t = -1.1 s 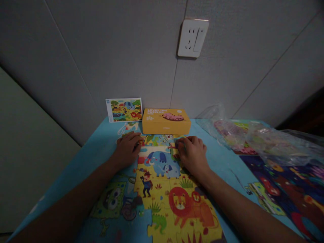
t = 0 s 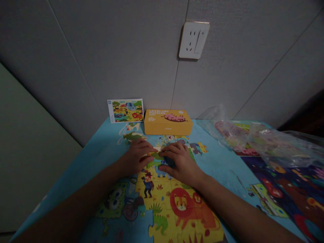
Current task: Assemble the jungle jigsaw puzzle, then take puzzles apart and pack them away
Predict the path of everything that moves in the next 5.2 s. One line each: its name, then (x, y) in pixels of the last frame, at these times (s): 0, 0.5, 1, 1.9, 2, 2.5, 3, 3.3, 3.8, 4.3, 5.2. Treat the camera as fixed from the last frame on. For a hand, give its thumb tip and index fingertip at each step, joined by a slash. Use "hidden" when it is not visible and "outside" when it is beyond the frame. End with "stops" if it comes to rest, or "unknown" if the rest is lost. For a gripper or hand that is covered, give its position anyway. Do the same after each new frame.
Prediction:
crocodile and pond puzzle piece: (155, 159) (151, 161) (152, 158) (160, 156) (160, 158) (160, 160) (161, 160) (159, 160) (139, 225) (137, 234) (135, 233)
left hand: (153, 157)/(157, 153) (154, 179)/(153, 156) (156, 158)/(157, 155) (154, 162)/(157, 151) (155, 162)/(156, 155) (155, 163)/(158, 156) (154, 164)/(157, 155) (155, 165)/(155, 158) (154, 163)/(158, 156) (154, 166)/(158, 160) (154, 167)/(158, 161)
right hand: (159, 169)/(159, 156) (162, 160)/(162, 154) (157, 172)/(162, 173) (175, 156)/(175, 157) (190, 190)/(187, 191) unknown

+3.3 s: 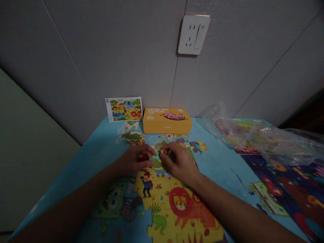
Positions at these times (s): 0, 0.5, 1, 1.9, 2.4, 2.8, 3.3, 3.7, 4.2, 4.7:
crocodile and pond puzzle piece: (157, 160) (136, 229) (132, 239) (131, 238) (131, 237) (131, 238) (130, 238) (139, 225) stops
left hand: (154, 164)/(155, 157) (153, 163)/(157, 156) (153, 165)/(157, 159) (153, 166)/(157, 160) (153, 166)/(157, 161) (153, 167)/(157, 162) (150, 155)/(152, 155) (135, 142)/(137, 142) (140, 166)/(138, 156) (139, 160)/(137, 162)
right hand: (163, 155)/(161, 151) (147, 204)/(152, 208) (147, 218)/(146, 211) (147, 228)/(134, 217) (148, 230)/(149, 219) (146, 231)/(145, 216) (146, 223)/(148, 219) (165, 162)/(166, 162) (173, 151)/(178, 144) (184, 144)/(184, 139)

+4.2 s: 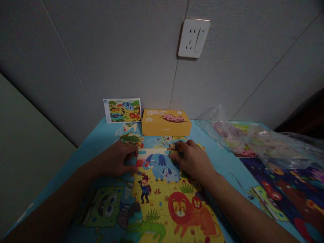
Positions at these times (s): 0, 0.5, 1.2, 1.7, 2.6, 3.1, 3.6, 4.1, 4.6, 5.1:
green and cream treetop puzzle piece: (132, 139) (132, 139) (131, 139) (136, 139) (137, 140) (138, 140) (142, 139) (144, 142) (145, 146) (145, 146)
yellow and orange animal puzzle piece: (139, 144) (139, 144) (139, 144) hidden hidden (131, 143) (130, 132) (151, 153) stops
blue and yellow puzzle piece: (201, 147) (198, 144) (195, 142) (192, 142) (192, 143) (194, 143) (177, 147) (168, 154) (171, 153) (171, 152)
green tree and sky puzzle piece: hidden hidden hidden hidden hidden hidden hidden (125, 136) (126, 137) (129, 142)
left hand: (138, 169)/(136, 159) (137, 163)/(134, 165) (136, 146)/(131, 139) (133, 144)/(129, 140) (133, 143)/(131, 138) (135, 144)/(130, 141) (129, 135)/(124, 134) (144, 151)/(147, 144) (132, 140)/(129, 132) (135, 145)/(131, 135)
right hand: (172, 154)/(177, 146) (183, 146)/(182, 141) (195, 146)/(201, 140) (194, 143)/(193, 136) (191, 143)/(199, 140) (195, 140)/(201, 133) (179, 138)/(180, 138) (173, 144)/(171, 142) (176, 145)/(174, 144) (175, 146)/(173, 146)

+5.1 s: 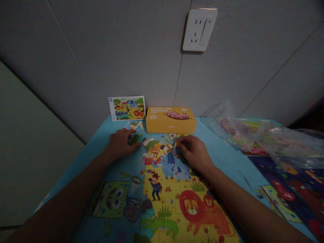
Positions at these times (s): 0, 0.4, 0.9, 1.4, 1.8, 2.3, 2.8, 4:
yellow and orange animal puzzle piece: (155, 150) (155, 150) (155, 150) (155, 150) (155, 150) (159, 145) (162, 146) (164, 142)
green tree and sky puzzle piece: (134, 139) (137, 137) (168, 148) (169, 150) (169, 149) hidden hidden hidden
cream and green foliage puzzle piece: (136, 126) (136, 126) (135, 125) (136, 126) (135, 135) (134, 136) (136, 139) (137, 152)
left hand: (140, 142)/(136, 133) (138, 134)/(132, 134) (137, 135)/(135, 125) (136, 135)/(133, 127) (137, 138)/(130, 132) (138, 138)/(138, 129) (143, 143)/(142, 133) (144, 161)/(146, 150)
right hand: (180, 144)/(178, 144) (179, 142)/(177, 142) (173, 149)/(171, 139) (176, 147)/(174, 141) (176, 146)/(174, 143) (159, 175)/(154, 161) (156, 183)/(148, 161) (157, 177)/(153, 155)

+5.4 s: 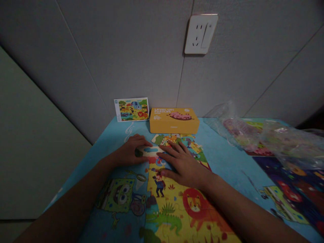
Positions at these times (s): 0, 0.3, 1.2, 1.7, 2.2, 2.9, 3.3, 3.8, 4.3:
left hand: (149, 160)/(152, 147) (150, 160)/(153, 148) (149, 159)/(148, 154) (148, 159)/(148, 154) (149, 158)/(148, 154) (149, 157)/(148, 154) (150, 159)/(151, 149) (149, 160)/(152, 150) (150, 158)/(149, 156)

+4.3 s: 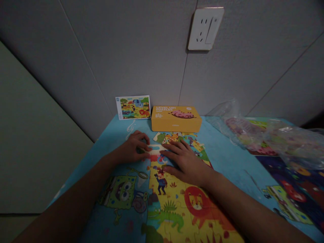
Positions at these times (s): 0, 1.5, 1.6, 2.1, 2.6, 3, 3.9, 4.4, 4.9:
green tree and sky puzzle piece: hidden (165, 156) (163, 154) (159, 151) (160, 154) (161, 151) (148, 135) (149, 138) (150, 138)
left hand: (151, 156)/(150, 154) (156, 154)/(163, 148) (154, 150)/(162, 143) (150, 145)/(161, 138) (154, 150)/(159, 145) (156, 154)/(160, 138) (141, 132)/(142, 133) (143, 139)/(144, 134) (147, 137)/(150, 130)
right hand: (164, 169)/(160, 154) (175, 157)/(162, 146) (174, 155)/(166, 140) (171, 156)/(164, 147) (170, 157)/(164, 144) (171, 154)/(169, 135) (175, 150)/(178, 136) (173, 150)/(172, 146) (181, 139)/(178, 143)

